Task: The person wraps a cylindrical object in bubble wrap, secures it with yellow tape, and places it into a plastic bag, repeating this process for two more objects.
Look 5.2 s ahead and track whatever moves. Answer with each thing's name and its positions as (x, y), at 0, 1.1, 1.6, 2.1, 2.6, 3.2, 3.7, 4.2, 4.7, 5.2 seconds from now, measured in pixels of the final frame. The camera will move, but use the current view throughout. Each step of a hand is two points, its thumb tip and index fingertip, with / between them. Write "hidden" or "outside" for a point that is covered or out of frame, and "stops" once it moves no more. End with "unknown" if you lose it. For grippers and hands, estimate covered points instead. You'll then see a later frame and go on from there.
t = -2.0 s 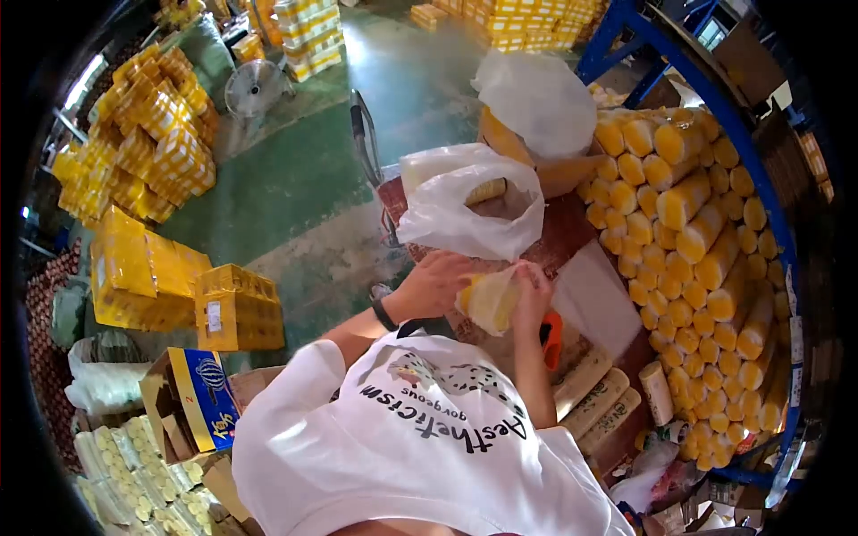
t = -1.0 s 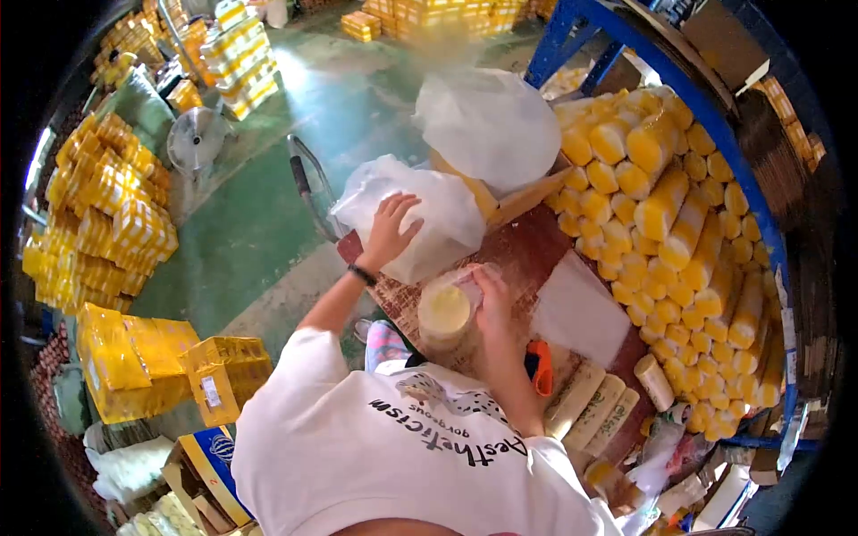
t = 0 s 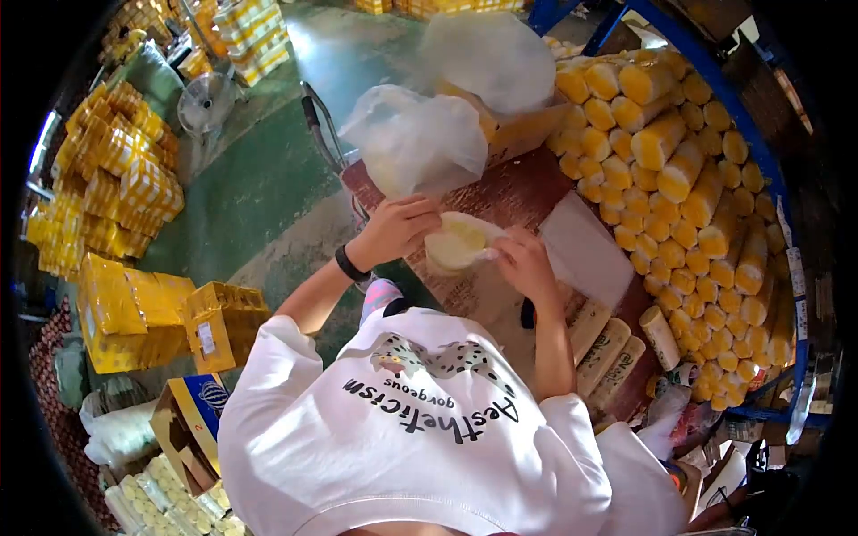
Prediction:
cylinder in translucent wrap: (457, 245) (453, 153) (446, 179) (443, 172) (446, 164) (445, 158) (427, 119) stops
orange and blue tape dispenser: (528, 314) (528, 314) (528, 314) (528, 314) (528, 314) (534, 281) (510, 200) (469, 174) (493, 203) (542, 278)
yellow tape strip: hidden hidden hidden hidden hidden hidden hidden hidden (435, 86) (472, 107)
left hand: (436, 230)/(434, 223) (431, 167)/(456, 135) (437, 169)/(449, 158) (431, 171)/(436, 163) (437, 194)/(452, 172) (429, 187)/(443, 169) (438, 158)/(469, 127) (437, 131)/(439, 123) (386, 22)/(382, 19) (457, 81)/(469, 56)
right hand: (497, 256)/(497, 246) (464, 185)/(505, 157) (461, 196)/(475, 189) (456, 202)/(455, 184) (448, 207)/(455, 192) (523, 288)/(541, 289) (498, 206)/(513, 193) (449, 211)/(474, 188) (479, 212)/(499, 209) (532, 265)/(546, 276)

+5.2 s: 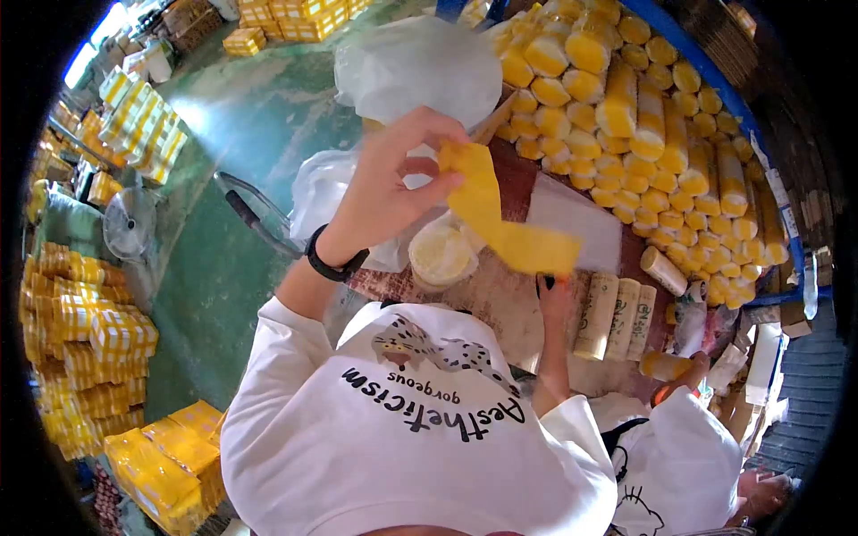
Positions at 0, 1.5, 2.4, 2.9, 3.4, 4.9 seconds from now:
orange and blue tape dispenser: (551, 281) (523, 294) stops
yellow tape strip: (496, 221) (476, 215) (528, 201) (606, 216) (537, 229) (469, 228)
left hand: (455, 181)/(463, 142) (416, 190)/(392, 163) (500, 274)/(515, 237) (483, 305)/(495, 292) (435, 261)/(433, 239) (453, 281)/(454, 257)
right hand: (540, 277)/(555, 279) (520, 249)/(528, 223) (551, 260)/(537, 209) (569, 241)/(597, 224) (505, 245)/(501, 225) (493, 291)/(459, 201)

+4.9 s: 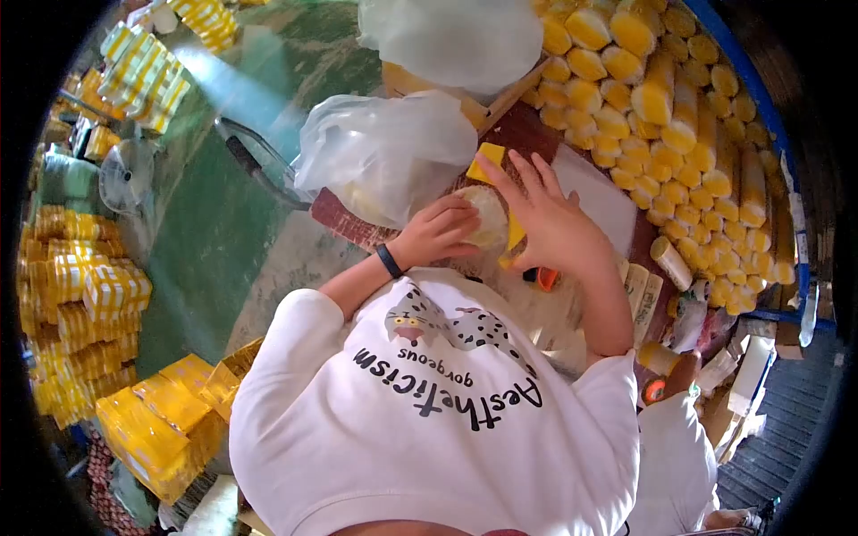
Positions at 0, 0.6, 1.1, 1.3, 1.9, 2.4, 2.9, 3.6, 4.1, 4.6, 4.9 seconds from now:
yellow tape strip: (501, 194) (488, 209) (476, 194) (475, 188) (480, 197) (497, 220) (504, 203) (431, 140) (450, 154) (446, 165) (459, 176)
right hand: (519, 265)/(494, 163) (503, 259)/(491, 173) (493, 251)/(472, 165) (495, 255)/(461, 166) (520, 248)/(475, 164) (539, 247)/(551, 218) (540, 207)/(528, 205) (444, 119)/(434, 124) (460, 149)/(456, 143) (473, 150)/(481, 168) (486, 161)/(488, 177)

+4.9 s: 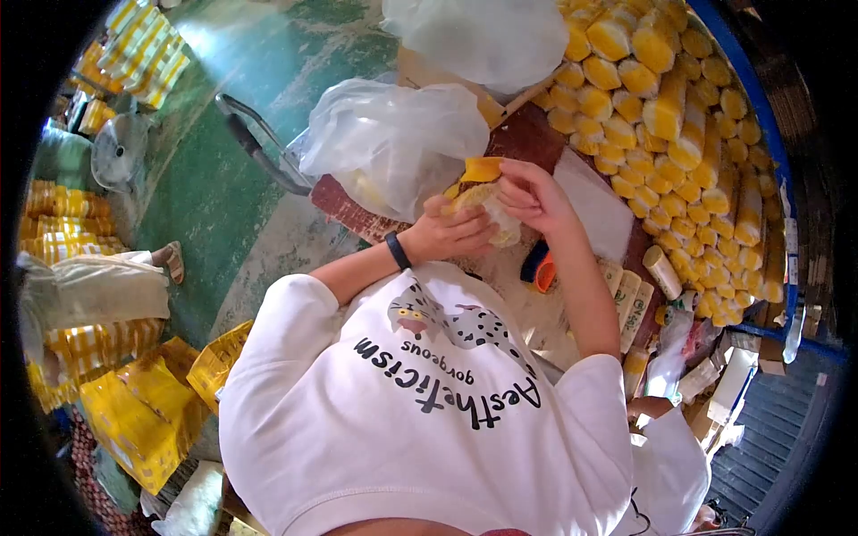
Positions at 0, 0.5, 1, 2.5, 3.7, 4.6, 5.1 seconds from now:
cylinder in translucent wrap: (493, 217) (498, 222) (495, 225) (488, 227) (487, 244) (498, 250) (500, 244)
orange and blue tape dispenser: (539, 267) (539, 267) (539, 267) (539, 267) (539, 267) (554, 244) (575, 261)
yellow tape strip: (476, 174) (494, 205) (498, 225) (486, 223) (484, 243) (516, 257) hidden
left hand: (484, 242)/(492, 231) (487, 247)/(497, 233) (479, 242)/(484, 241) (478, 253)/(490, 254) (441, 257)/(458, 218) (458, 254)/(496, 233) (524, 256)/(554, 242)
right hand: (507, 162)/(508, 179) (539, 204)/(549, 224) (525, 251)/(529, 273) (491, 259)/(487, 257) (486, 270)/(512, 229) (546, 256)/(557, 256) (557, 289)/(567, 281)

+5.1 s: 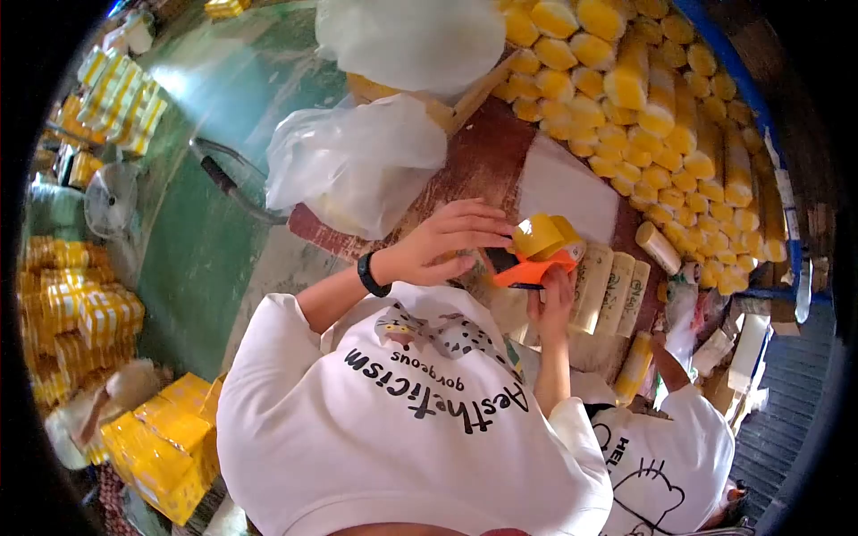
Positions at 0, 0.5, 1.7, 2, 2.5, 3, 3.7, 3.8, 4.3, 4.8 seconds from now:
cylinder in translucent wrap: (471, 246) (471, 240) (471, 240) (471, 240) (471, 240) (471, 240) (471, 240) (480, 245) (476, 214) (467, 214)
orange and blue tape dispenser: (532, 255) (499, 264) (532, 267) (516, 261) (531, 295) (517, 315) (530, 301) (500, 304) (471, 350) (507, 291)
left hand: (473, 257)/(504, 238) (468, 249)/(495, 209) (431, 290)/(445, 288) (433, 302)/(445, 303) (414, 218)/(414, 213) (416, 232)/(414, 230) (478, 355)/(492, 344) (482, 373)/(499, 360) (410, 374)/(425, 361) (470, 354)/(484, 337)
right hand: (532, 284)/(540, 274) (516, 295)/(514, 283) (517, 290)/(532, 268) (507, 285)/(521, 266) (541, 310)/(550, 300) (524, 327)/(535, 314) (492, 309)/(490, 292) (474, 263)/(492, 225) (470, 251)/(492, 188) (466, 244)/(501, 189)

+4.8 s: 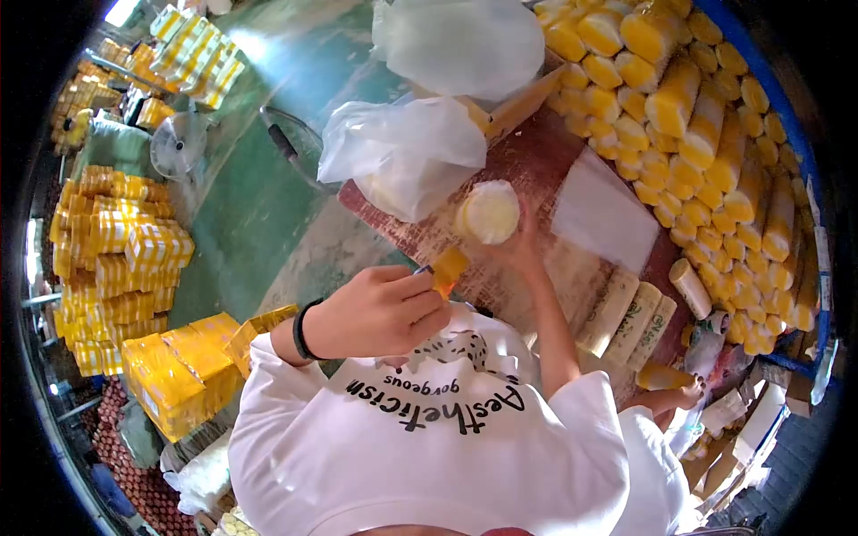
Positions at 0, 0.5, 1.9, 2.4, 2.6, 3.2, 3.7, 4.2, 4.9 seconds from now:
orange and blue tape dispenser: (446, 269) (466, 280) (471, 271) (472, 311) (466, 332) (498, 346) (555, 315) (548, 329) (472, 308)
left hand: (426, 322)/(438, 309) (439, 319)/(443, 311) (463, 315)/(483, 311) (508, 345)/(525, 343) (525, 371)/(537, 371) (457, 191)/(460, 183) (521, 125)/(520, 126) (493, 137)/(501, 136) (455, 388)/(464, 401)
right hand: (482, 240)/(522, 195) (496, 192)/(495, 182) (445, 302)/(482, 279) (475, 338)/(486, 314) (471, 366)/(476, 332) (498, 383)/(493, 359) (592, 355)/(566, 331) (547, 368)/(561, 346) (488, 368)/(518, 330)

